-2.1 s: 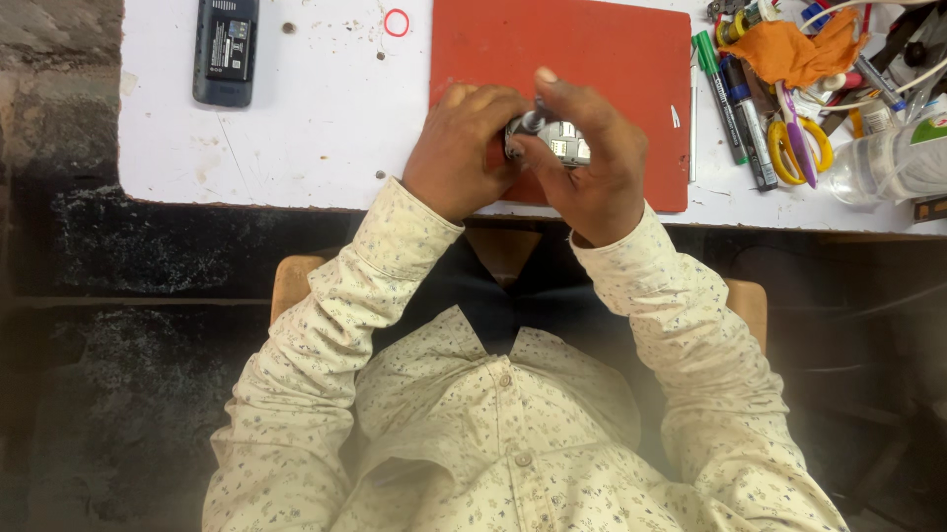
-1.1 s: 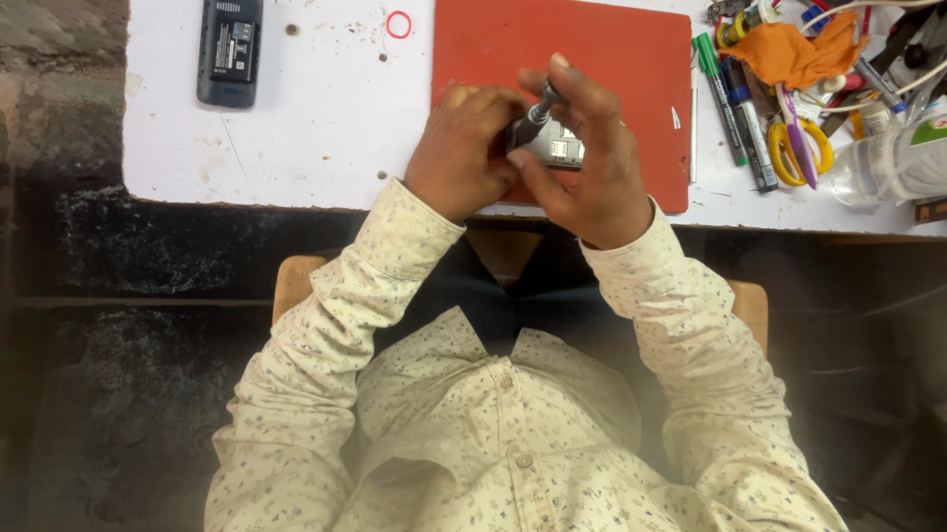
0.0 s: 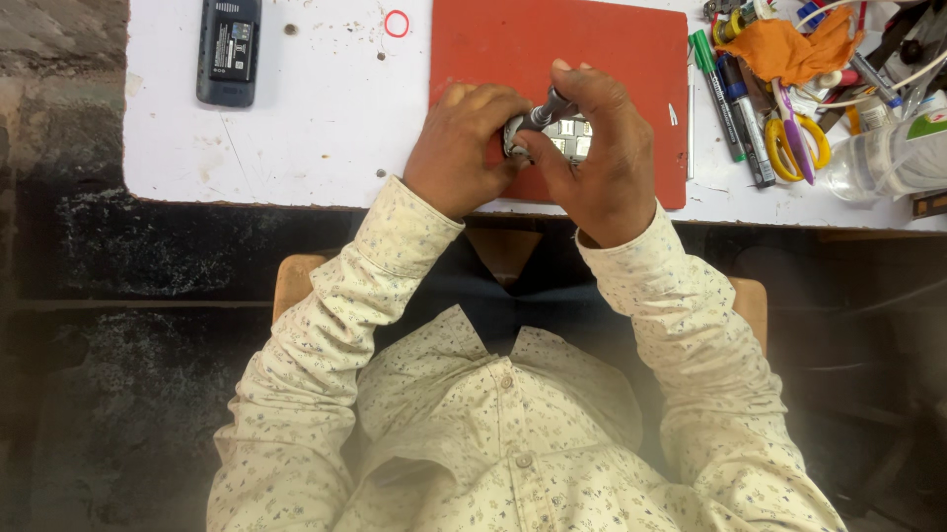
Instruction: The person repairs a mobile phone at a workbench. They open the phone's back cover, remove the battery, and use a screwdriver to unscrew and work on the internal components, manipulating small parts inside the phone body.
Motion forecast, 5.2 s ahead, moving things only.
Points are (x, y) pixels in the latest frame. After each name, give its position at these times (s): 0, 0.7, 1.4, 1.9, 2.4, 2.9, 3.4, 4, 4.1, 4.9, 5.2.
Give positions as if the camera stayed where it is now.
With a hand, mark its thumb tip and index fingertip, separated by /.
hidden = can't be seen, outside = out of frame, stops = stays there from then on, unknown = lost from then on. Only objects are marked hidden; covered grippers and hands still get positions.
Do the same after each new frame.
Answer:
grey precision screwdriver: (542, 115) (543, 117) (814, 103) (808, 113) (716, 148) (690, 164) (686, 172) (672, 161) (671, 164) (678, 154) (700, 137)
left hand: (522, 160)/(526, 111) (521, 157)/(528, 108) (356, 2)/(339, 11) (359, 13)/(351, 18) (566, 184)/(551, 171) (570, 184)/(551, 173) (574, 187)/(550, 179) (569, 190)/(546, 185) (568, 190)/(545, 186) (563, 161)/(538, 139) (522, 176)/(501, 77)
right hand: (521, 136)/(555, 69) (532, 138)/(576, 69) (764, 134)/(910, 81) (752, 138)/(905, 94) (673, 164)/(805, 121) (653, 179)/(775, 137) (650, 187)/(770, 146) (645, 177)/(750, 136) (646, 177)/(745, 138) (661, 165)/(760, 131) (685, 149)/(787, 111)

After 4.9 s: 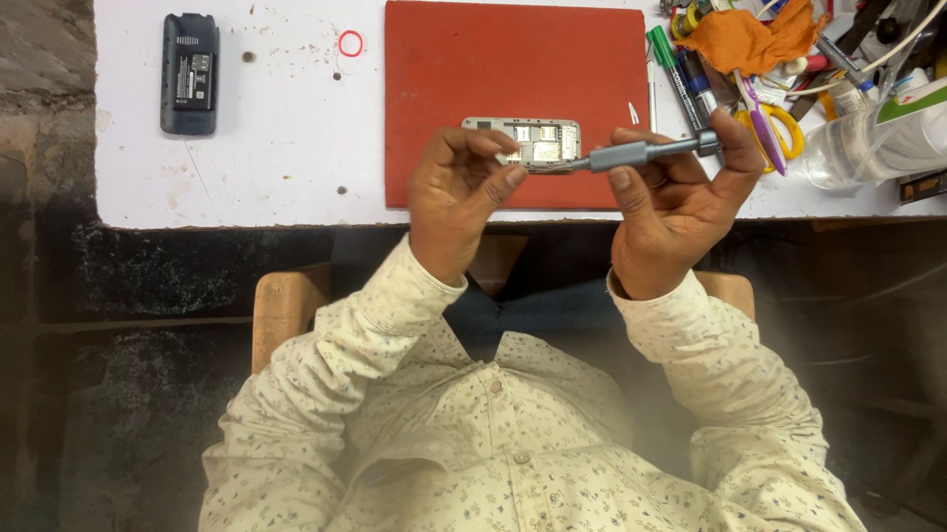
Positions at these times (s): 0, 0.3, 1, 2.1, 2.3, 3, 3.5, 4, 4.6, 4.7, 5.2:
silver phone body: (527, 143) (527, 143) (515, 150) (512, 142) (513, 145) (486, 148) (485, 153) (504, 135) stops
grey precision screwdriver: (633, 154) (653, 136) (547, 128) (485, 105) (476, 101) (474, 83) (478, 89) (471, 91) (470, 93) (470, 85) (470, 99)
left hand: (519, 166)/(494, 146) (492, 182)/(462, 87) (500, 182)/(484, 110) (495, 180)/(477, 112) (493, 175)/(474, 121) (494, 182)/(473, 123) (492, 181)/(474, 120) (488, 170)/(472, 127) (487, 172)/(472, 124) stops
right hand: (617, 165)/(711, 127) (639, 148)/(735, 105) (536, 141)/(592, 98) (482, 115)/(492, 55) (477, 109)/(475, 40) (473, 104)/(473, 27) (457, 107)/(462, 31) (462, 110)/(466, 43) (459, 106)/(459, 34) (460, 109)/(464, 34) (467, 115)/(465, 49)

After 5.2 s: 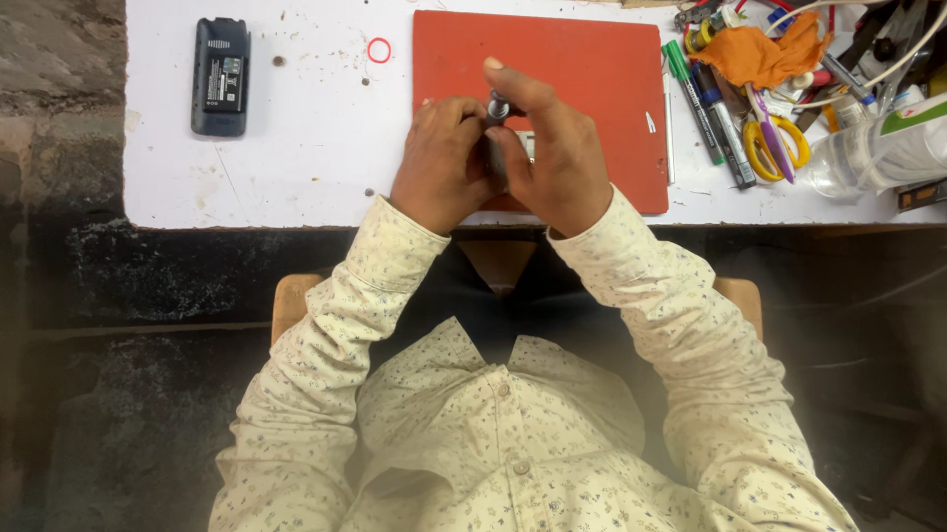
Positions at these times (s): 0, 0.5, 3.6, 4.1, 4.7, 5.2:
grey precision screwdriver: (497, 109) (658, 90) (683, 114) stops
left hand: (506, 175)/(494, 128) (513, 193)/(492, 131) (503, 158)/(494, 134) (513, 192)/(509, 117) (507, 191)/(512, 116) (504, 193)/(502, 118)
right hand: (492, 125)/(500, 62) (635, 93)/(699, 79) unknown

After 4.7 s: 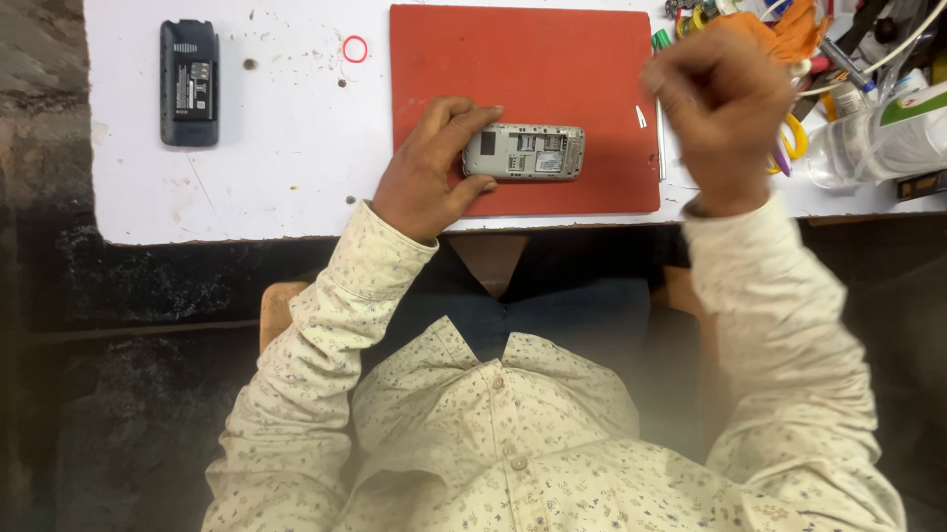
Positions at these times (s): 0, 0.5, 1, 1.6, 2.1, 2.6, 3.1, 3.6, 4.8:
silver phone body: (524, 152) (519, 154) (515, 155) (511, 149) (511, 147) (508, 144) (514, 113) (536, 115) (538, 121)
left hand: (496, 190)/(498, 113) (492, 191)/(487, 115) (492, 198)/(484, 116) (488, 191)/(484, 124) (488, 190)/(482, 119) (486, 187)/(481, 112) (495, 80)/(502, 53) (544, 69)/(556, 52) (545, 76)/(552, 57)
right hand: (655, 53)/(669, 53) (586, 138)/(589, 121) (589, 139)/(586, 129) (580, 145)/(580, 126) (577, 147)/(578, 129) (577, 149)/(577, 130) (579, 142)/(585, 116) (587, 147)/(583, 127) (584, 152)/(586, 130)

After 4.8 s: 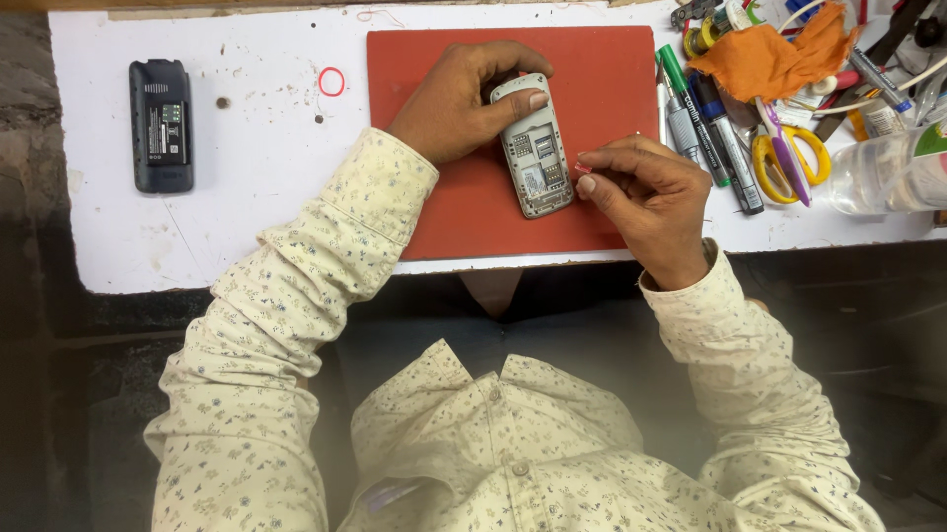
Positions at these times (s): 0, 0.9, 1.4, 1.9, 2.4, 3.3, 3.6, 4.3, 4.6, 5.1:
red and white SIM card: (582, 168) (569, 165) (531, 161) (536, 162) (534, 160) (531, 157) stops
right hand: (581, 181)/(583, 158) (578, 172)/(577, 159) (538, 163)/(541, 158) (545, 165)/(545, 161) (567, 174)/(557, 156) (561, 205)/(531, 157) (555, 225)/(534, 161) (572, 199)/(543, 155) (565, 197)/(531, 165) (554, 199)/(520, 155)

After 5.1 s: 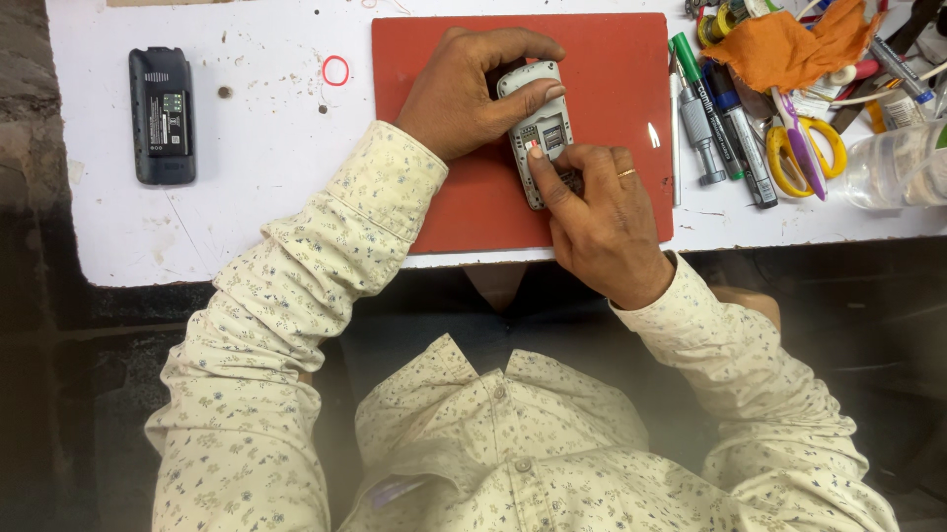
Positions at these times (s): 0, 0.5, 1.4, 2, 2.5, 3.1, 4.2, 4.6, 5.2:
right hand: (562, 190)/(528, 146) (567, 195)/(526, 144) (563, 188)/(528, 138) (569, 201)/(545, 148) (561, 203)/(531, 146) (562, 201)/(535, 146) (556, 196)/(527, 138) (558, 192)/(536, 141) (550, 157)/(563, 147)

